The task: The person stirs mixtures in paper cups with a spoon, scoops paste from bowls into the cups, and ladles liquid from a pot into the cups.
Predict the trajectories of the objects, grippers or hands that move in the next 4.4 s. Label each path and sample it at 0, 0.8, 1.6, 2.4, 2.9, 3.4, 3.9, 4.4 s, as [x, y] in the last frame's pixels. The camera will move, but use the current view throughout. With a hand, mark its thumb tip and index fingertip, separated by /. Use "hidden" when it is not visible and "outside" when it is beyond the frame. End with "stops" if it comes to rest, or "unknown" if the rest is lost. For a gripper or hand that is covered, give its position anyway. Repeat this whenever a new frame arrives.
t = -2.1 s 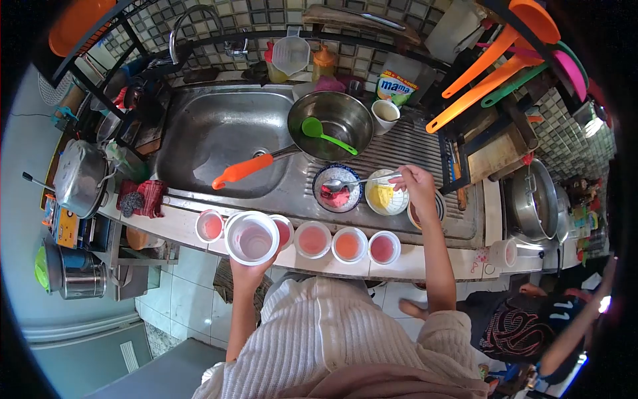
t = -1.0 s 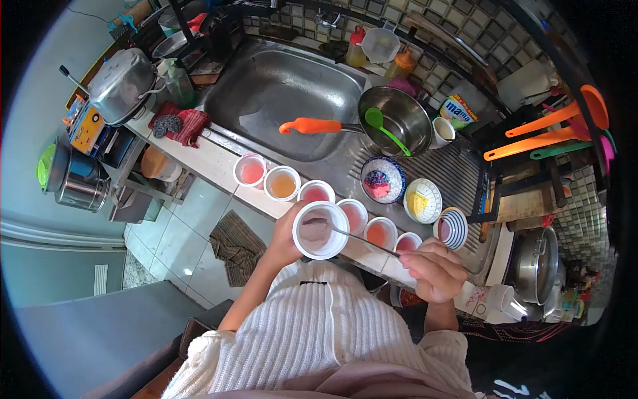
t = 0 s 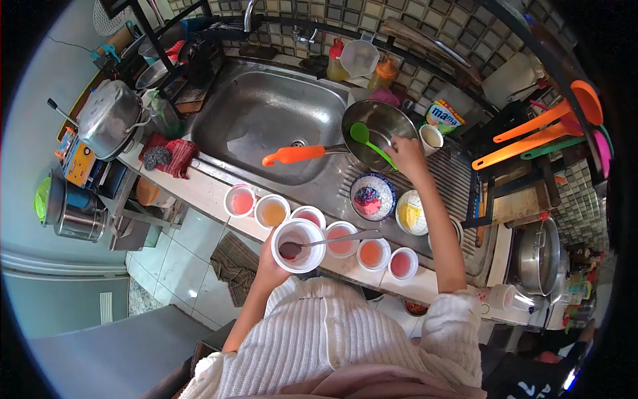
white paper cup: [298, 245] [314, 220] [334, 194] [323, 195] [305, 198] [314, 193] [322, 187] [320, 183]
metal spoon: [329, 240] [345, 213] [364, 184] [356, 181] [339, 181] [347, 177] [355, 172] [348, 164]
green plastic ladle: [371, 144] [370, 147] [370, 130] [372, 114] [390, 135] [370, 151] [385, 120] [344, 137]
left hand: [310, 259]/[294, 224] [324, 238]/[308, 204] [339, 218]/[328, 181] [336, 219]/[325, 187] [323, 222]/[307, 189] unknown
right hand: [386, 145]/[390, 138] [388, 149]/[390, 146] [403, 129]/[405, 125] [423, 133]/[424, 124] [404, 146]/[403, 143] [394, 154]/[394, 154] [418, 122]/[417, 121] [393, 149]/[389, 136]

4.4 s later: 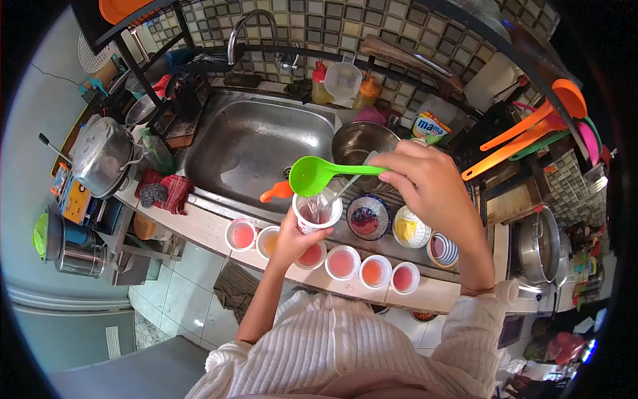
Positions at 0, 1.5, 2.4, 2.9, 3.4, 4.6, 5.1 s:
green plastic ladle: [337, 171] [362, 169] [350, 173] [375, 134] [372, 168] [351, 166] [369, 133]
right hand: [385, 179]/[380, 166] [386, 170]/[385, 170] [395, 185]/[391, 173] [411, 150]/[408, 143] [389, 178]/[387, 171] [397, 170]/[387, 159] [414, 151]/[407, 137]

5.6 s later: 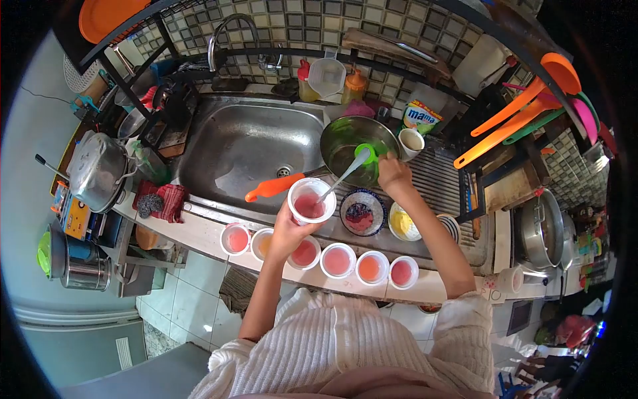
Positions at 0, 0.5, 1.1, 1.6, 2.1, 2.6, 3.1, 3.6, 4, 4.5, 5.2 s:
white paper cup: [311, 200] [311, 199] [319, 200] [309, 198] [306, 205] [340, 241] [412, 301] [437, 299] [437, 287] stops
metal spoon: [340, 180] [338, 173] [344, 178] [315, 188] [316, 178] [371, 212] [456, 311] [466, 311] [464, 298] [461, 295] [461, 290]
green plastic ladle: [371, 156] [353, 166] [351, 147] [330, 162] [364, 163] [356, 158] stops
left hand: [323, 221]/[310, 192] [324, 218]/[307, 188] [329, 219]/[316, 189] [330, 220]/[319, 195] [329, 221]/[316, 199] [359, 260]/[343, 227] [426, 315]/[427, 286] [447, 309]/[443, 287] [447, 295]/[441, 277] stops
right hand: [384, 170]/[383, 162] [380, 166]/[373, 163] [392, 140]/[383, 137] [387, 187]/[372, 164] [382, 169]/[387, 159] [377, 226]/[392, 180] [456, 315]/[463, 305] [469, 317]/[472, 312] [468, 300]/[466, 295] [464, 300]/[459, 297] [460, 291]/[461, 288]

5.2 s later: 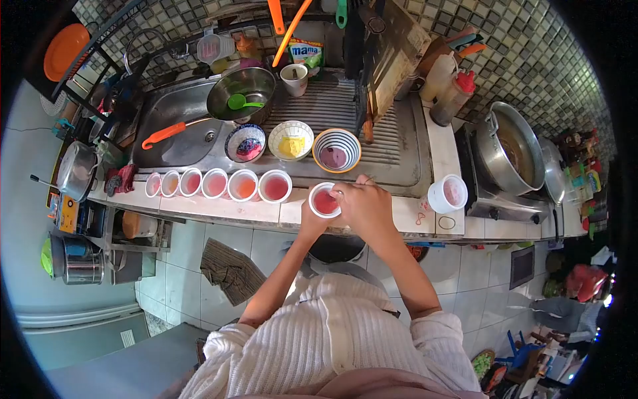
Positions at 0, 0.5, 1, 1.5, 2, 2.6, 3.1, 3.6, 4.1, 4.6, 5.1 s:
right hand: [332, 197]/[336, 194] [328, 193]/[333, 190] [328, 184]/[333, 181] stops

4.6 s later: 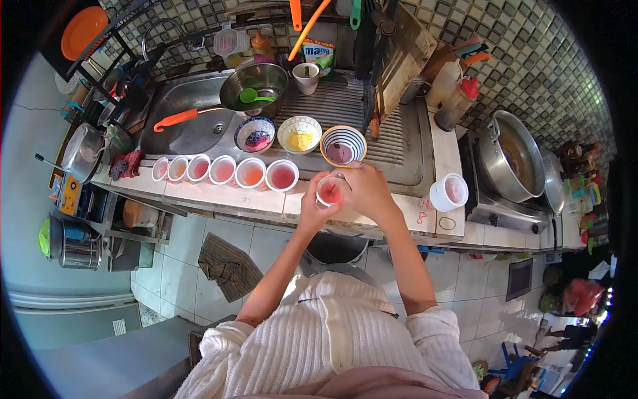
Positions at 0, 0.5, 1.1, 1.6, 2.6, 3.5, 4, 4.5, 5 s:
white paper cup: [330, 192] [330, 191] [331, 190] [330, 188] [330, 182] hidden hidden [326, 181] [318, 181]
right hand: [340, 178]/[340, 178] [337, 175]/[339, 173] [344, 182]/[349, 179] [342, 197]/[346, 194] [340, 188]/[345, 185] [334, 183]/[338, 180] [338, 176]/[343, 179] [339, 185]/[343, 186] [335, 187]/[341, 190]

